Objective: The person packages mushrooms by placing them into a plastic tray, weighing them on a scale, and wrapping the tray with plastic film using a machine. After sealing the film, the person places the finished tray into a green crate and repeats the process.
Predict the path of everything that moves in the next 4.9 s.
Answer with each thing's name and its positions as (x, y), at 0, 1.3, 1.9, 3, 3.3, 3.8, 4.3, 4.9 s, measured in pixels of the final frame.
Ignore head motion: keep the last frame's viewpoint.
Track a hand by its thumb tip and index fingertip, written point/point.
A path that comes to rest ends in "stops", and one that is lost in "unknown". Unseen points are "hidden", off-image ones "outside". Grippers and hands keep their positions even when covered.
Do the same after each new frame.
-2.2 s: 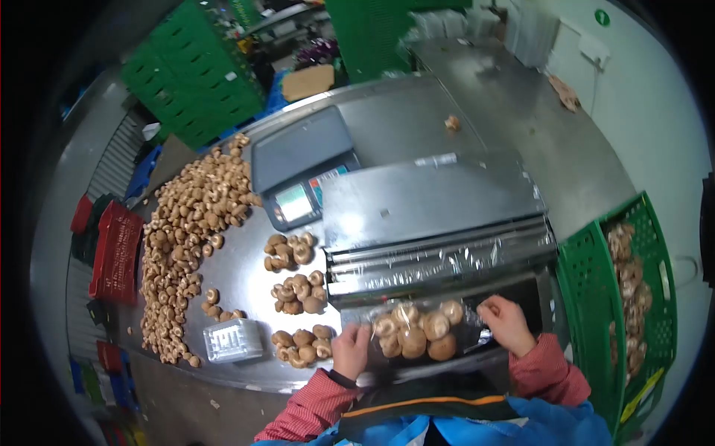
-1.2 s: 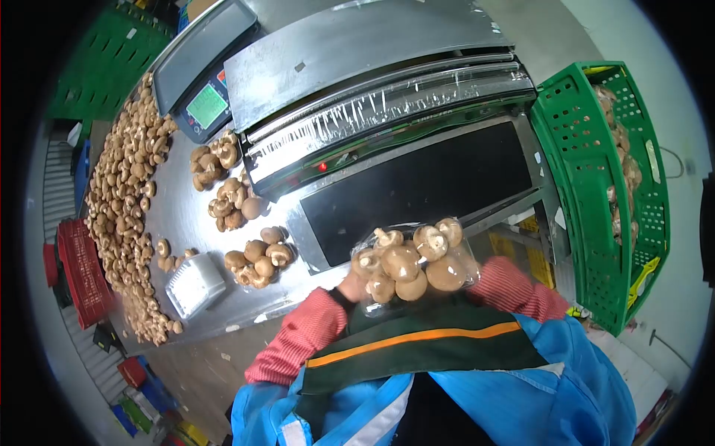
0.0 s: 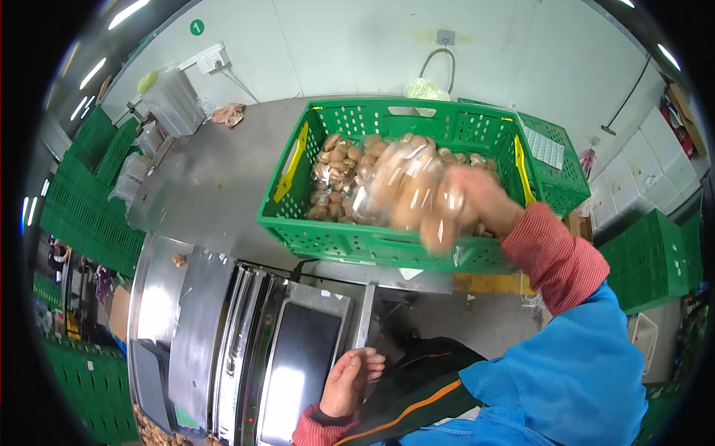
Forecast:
clear tray of mushrooms: hidden outside outside (188, 370) (188, 370) (188, 370) (192, 373) (270, 415)
clear plastic wrapping film: (244, 351) (244, 351) (244, 351) (241, 374) (242, 378) (190, 351) (237, 371) (250, 374)
left hand: (356, 357)/(372, 352) outside outside (215, 445)/(206, 431) (213, 436)/(211, 434) (152, 384)/(155, 382) (179, 399)/(188, 400) (257, 444)/(261, 442)
right hand: (449, 185)/(440, 191) outside outside (218, 334)/(207, 339) (227, 339)/(225, 339) (153, 313)/(155, 309) (177, 335)/(185, 339) (259, 380)/(263, 378)

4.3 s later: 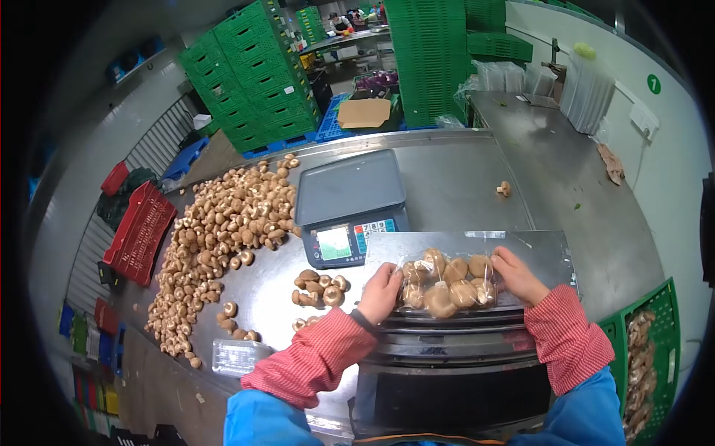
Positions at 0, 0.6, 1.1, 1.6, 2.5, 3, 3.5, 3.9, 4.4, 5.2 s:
clear tray of mushrooms: (447, 283) (441, 395) (417, 403) outside (421, 440) (423, 441) outside outside hidden (637, 413)
clear plastic wrapping film: (447, 318) (457, 341) (466, 327) stops
left hand: (400, 269)/(400, 278) (387, 385)/(388, 385) (367, 395)/(367, 402) (328, 424)/(326, 432) (328, 420)/(329, 428) outside/(420, 443) outside outside outside (487, 435)/(492, 437)
right hand: (493, 257)/(488, 265) (495, 383)/(495, 384) (487, 392)/(492, 394) (521, 421)/(519, 431) (523, 431)/(520, 439) (444, 434)/(436, 429) outside outside unknown

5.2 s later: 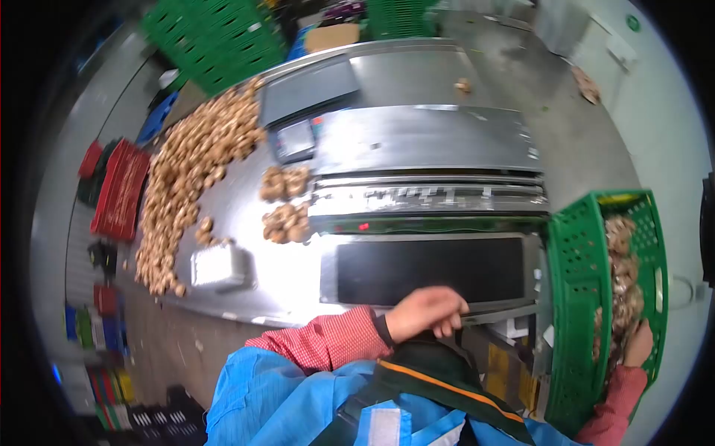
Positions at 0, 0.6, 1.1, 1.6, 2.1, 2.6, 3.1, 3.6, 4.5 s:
clear tray of mushrooms: (287, 223) (274, 222) (276, 227) (353, 140) (392, 139) (392, 139) (392, 139) (398, 150) (391, 268)
clear plastic wrapping film: (425, 200) (425, 200) (425, 200) (425, 200) (425, 200) (402, 204) (393, 125) (400, 193) (431, 196)
left hand: (452, 301)/(459, 308) (266, 239)/(266, 234) (252, 255)/(249, 248) (306, 163)/(305, 157) (339, 158)/(338, 145) (331, 189)/(336, 185) (339, 94)/(342, 95) (348, 134)/(348, 142) (340, 254)/(340, 265)
right hand: (637, 329)/(642, 320) (288, 219)/(292, 200) (288, 214)/(297, 211) (393, 127)/(400, 131) (447, 137)/(452, 132) (468, 195)/(462, 190) (437, 82)/(441, 83) (441, 112)/(434, 123) (480, 242)/(479, 239)

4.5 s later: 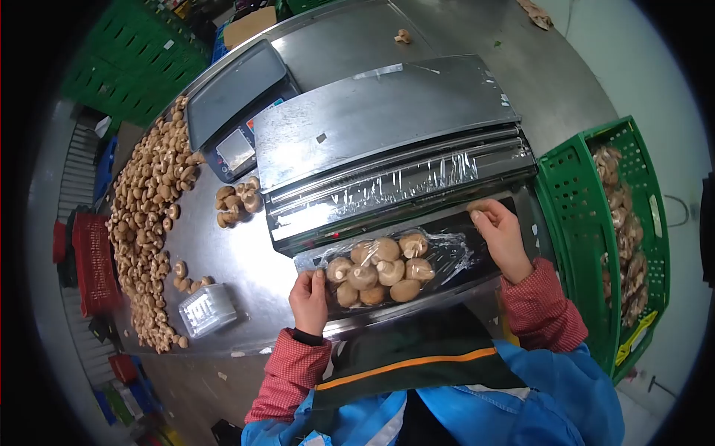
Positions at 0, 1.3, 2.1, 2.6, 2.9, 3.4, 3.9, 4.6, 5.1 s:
clear tray of mushrooms: (379, 271) (387, 377) (502, 302) (590, 179) (610, 174) hidden hidden hidden hidden
clear tray of mushrooms: (239, 201) (239, 201) (239, 201) (239, 201) (239, 201) (235, 202) (232, 206) (332, 124) (333, 127)
clear plastic wrapping film: (400, 186) (400, 186) (400, 186) (400, 186) (400, 186) (400, 186) (400, 186) (400, 186) (365, 191)
left hand: (319, 272)/(324, 283) (375, 359)/(364, 346) (447, 309)/(463, 304) (455, 285)/(463, 284) (367, 288)/(380, 291) (217, 220)/(218, 216) (216, 231)/(213, 227) (288, 154)/(282, 150) (269, 217)/(281, 196)
right hand: (469, 219)/(466, 215) (386, 366)/(369, 358) (549, 329)/(553, 284) (602, 176)/(586, 176) (610, 166)/(609, 166) (231, 180)/(237, 176) (243, 192)/(248, 191) (385, 105)/(388, 101) (468, 145)/(448, 134)

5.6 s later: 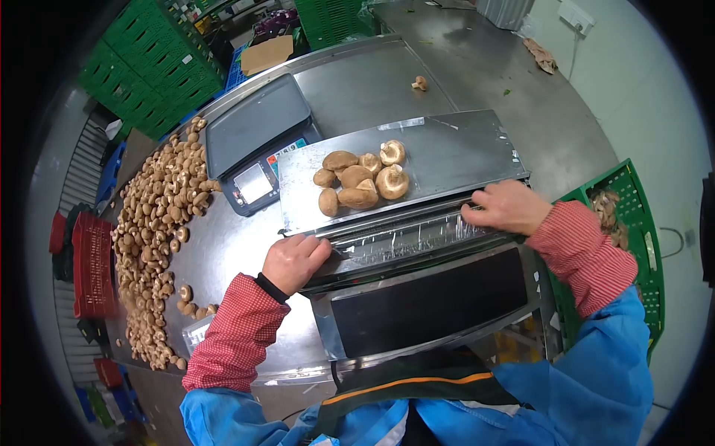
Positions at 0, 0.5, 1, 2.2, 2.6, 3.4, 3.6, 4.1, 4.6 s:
clear tray of mushrooms: (361, 178) (361, 178) (359, 181) (394, 311) (390, 323) (403, 380) (404, 437) (417, 426) (628, 279)
clear plastic wrapping film: (397, 241) (339, 170) (361, 193) (408, 235) stops
left hand: (317, 255)/(321, 249) (183, 179)/(194, 176) (314, 159)/(308, 164) (337, 310)/(341, 324) (318, 325)/(321, 341) (388, 376)/(392, 370) (407, 422)/(414, 396) (460, 407)/(476, 415) (498, 345)/(502, 344)
right hand: (485, 213)/(478, 209) (475, 91)/(472, 101) (384, 136)/(393, 143) (473, 266)/(466, 263) (490, 279)/(487, 297) (410, 380)/(398, 384) (391, 408)/(385, 402) outside/(451, 405) (647, 275)/(637, 273)

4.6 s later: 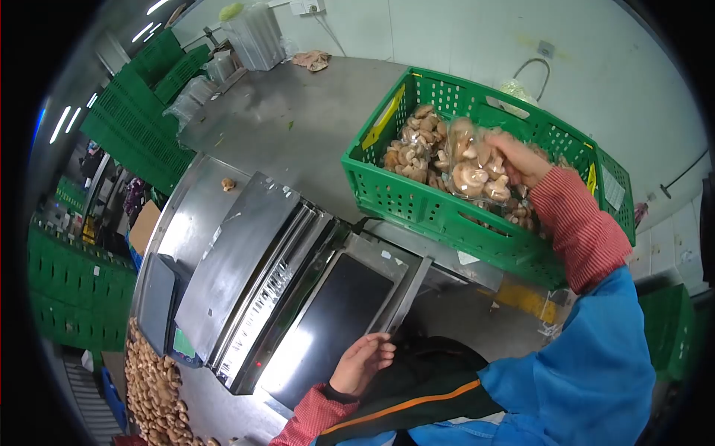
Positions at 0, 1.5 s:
left hand: (373, 342)/(385, 336) outside
right hand: (487, 139)/(479, 150) outside

